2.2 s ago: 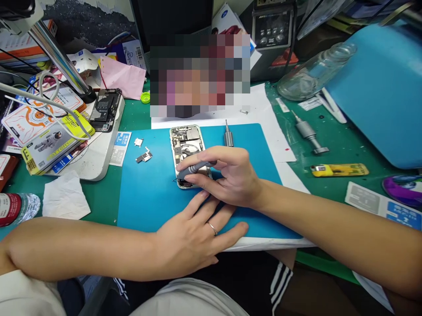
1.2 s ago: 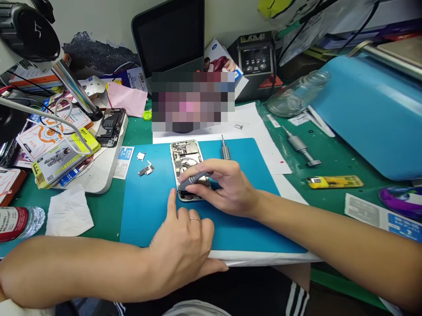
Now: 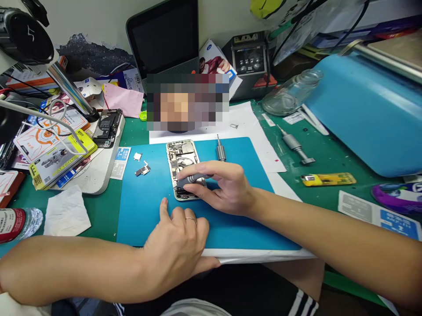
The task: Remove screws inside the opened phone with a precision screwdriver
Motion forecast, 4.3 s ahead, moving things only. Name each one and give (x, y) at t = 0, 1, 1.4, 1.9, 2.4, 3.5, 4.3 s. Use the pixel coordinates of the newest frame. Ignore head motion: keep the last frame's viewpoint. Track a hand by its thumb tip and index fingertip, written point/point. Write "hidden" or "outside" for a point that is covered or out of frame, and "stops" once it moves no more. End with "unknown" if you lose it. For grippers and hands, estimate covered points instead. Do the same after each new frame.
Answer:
light gray precision screwdriver: (191, 179) (228, 153) (210, 158) (204, 160) (207, 164) (217, 156) (217, 156)
dark gray precision screwdriver: (221, 152) (221, 152) hidden hidden hidden (223, 153) (269, 169)
left hand: (217, 263)/(191, 230) (214, 259)/(191, 233) (214, 257)/(191, 236) (214, 255)/(192, 234) (219, 257)/(199, 238) (223, 261)/(199, 237) (224, 261)/(200, 237)
right hand: (187, 190)/(189, 174) (214, 159)/(213, 143) (213, 154)/(198, 150) (208, 157)/(193, 152) (214, 163)/(203, 169) (219, 153)/(216, 147) (233, 171)/(224, 157)

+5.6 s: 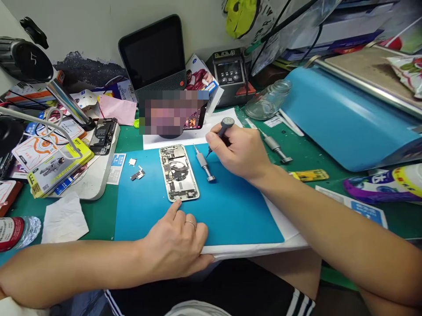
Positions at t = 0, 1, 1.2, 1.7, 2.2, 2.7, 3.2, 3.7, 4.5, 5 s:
dark gray precision screwdriver: (220, 134) (221, 132) (219, 134) (214, 133) (217, 130) (216, 150) (190, 195) (188, 191) (192, 176) (189, 181)
right hand: (209, 135)/(210, 141) (207, 134)/(212, 137) (204, 136)/(210, 139) (200, 140)/(203, 136) (203, 139)/(213, 111) (201, 159)/(211, 136) (187, 202)/(192, 208) (189, 199)/(186, 192) (190, 186)/(195, 162) (187, 191)/(185, 171)

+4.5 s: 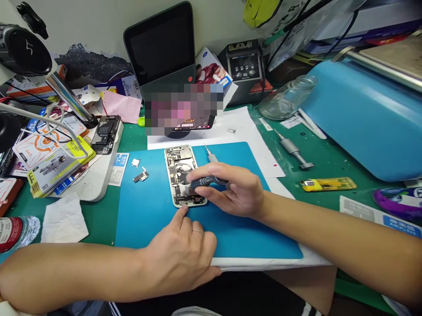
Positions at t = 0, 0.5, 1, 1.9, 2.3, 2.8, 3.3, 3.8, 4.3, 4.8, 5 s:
dark gray precision screwdriver: (202, 182) (198, 188) (196, 191) (193, 191) (192, 191) (192, 189) (192, 189) (193, 187) (193, 184) (198, 177) (197, 181)
right hand: (198, 192)/(209, 168) (195, 197)/(196, 178) (192, 198)/(187, 185) (189, 200)/(185, 189) (195, 198)/(186, 190) (192, 194)/(184, 183) (196, 190)/(183, 181) (194, 190)/(184, 171) (190, 191)/(186, 168) (194, 186)/(201, 157) (191, 193)/(196, 169)

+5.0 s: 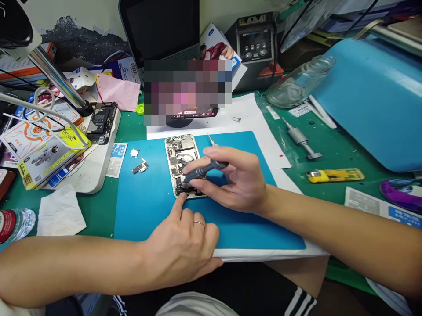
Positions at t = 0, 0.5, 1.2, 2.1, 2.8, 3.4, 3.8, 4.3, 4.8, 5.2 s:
dark gray precision screwdriver: (200, 171) (192, 189) (195, 188) (211, 170) (186, 178) (183, 181) (178, 184) (183, 184) (181, 182) (182, 181)
left hand: (222, 259)/(200, 237) (213, 258)/(199, 236) (213, 260)/(198, 235) (206, 250)/(198, 234) (213, 252)/(198, 236) stops
right hand: (193, 185)/(201, 158) (190, 198)/(191, 185) (190, 197)/(186, 186) (199, 183)/(218, 148) (177, 183)/(173, 171) (172, 185)/(165, 171) (172, 186)/(160, 171) (176, 186)/(163, 175) (175, 188)/(165, 175) (176, 185)/(167, 173)

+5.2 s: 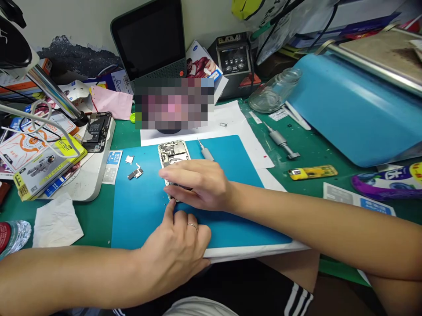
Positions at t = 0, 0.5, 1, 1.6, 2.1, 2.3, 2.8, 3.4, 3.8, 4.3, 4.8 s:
dark gray precision screwdriver: (173, 184) (177, 184) (177, 184) (178, 182) (178, 179) (178, 174) (178, 171) (169, 183) stops
left hand: (207, 256)/(192, 235) (208, 256)/(193, 236) (208, 255)/(193, 235) (208, 256)/(193, 236) (208, 256)/(194, 236) (208, 256)/(194, 237) (208, 257)/(194, 239) (194, 248)/(192, 238) (198, 249)/(190, 235) (199, 255)/(189, 233) (199, 254)/(189, 232)
right hand: (169, 188)/(158, 178) (174, 183)/(160, 175) (170, 188)/(159, 176) (174, 182)/(160, 172) (176, 182)/(162, 166) (177, 178)/(165, 160) (175, 181)/(170, 158) (170, 190)/(160, 177) (171, 191)/(160, 177) (172, 190)/(159, 178) (169, 190)/(157, 181)

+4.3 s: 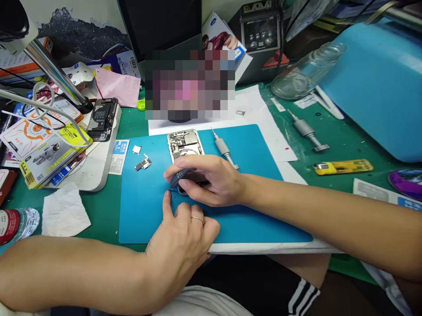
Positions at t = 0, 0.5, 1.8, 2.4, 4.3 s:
dark gray precision screwdriver: (181, 176) (182, 175) (185, 172) (192, 168) (229, 142)
left hand: (208, 249)/(198, 226) (207, 248)/(198, 225) (209, 253)/(198, 223) (209, 252)/(199, 223) (258, 312)/(258, 282)
right hand: (183, 181)/(171, 168) (181, 181)/(168, 172) (184, 178)/(174, 167) (186, 178)/(194, 152) (215, 148)/(212, 146)

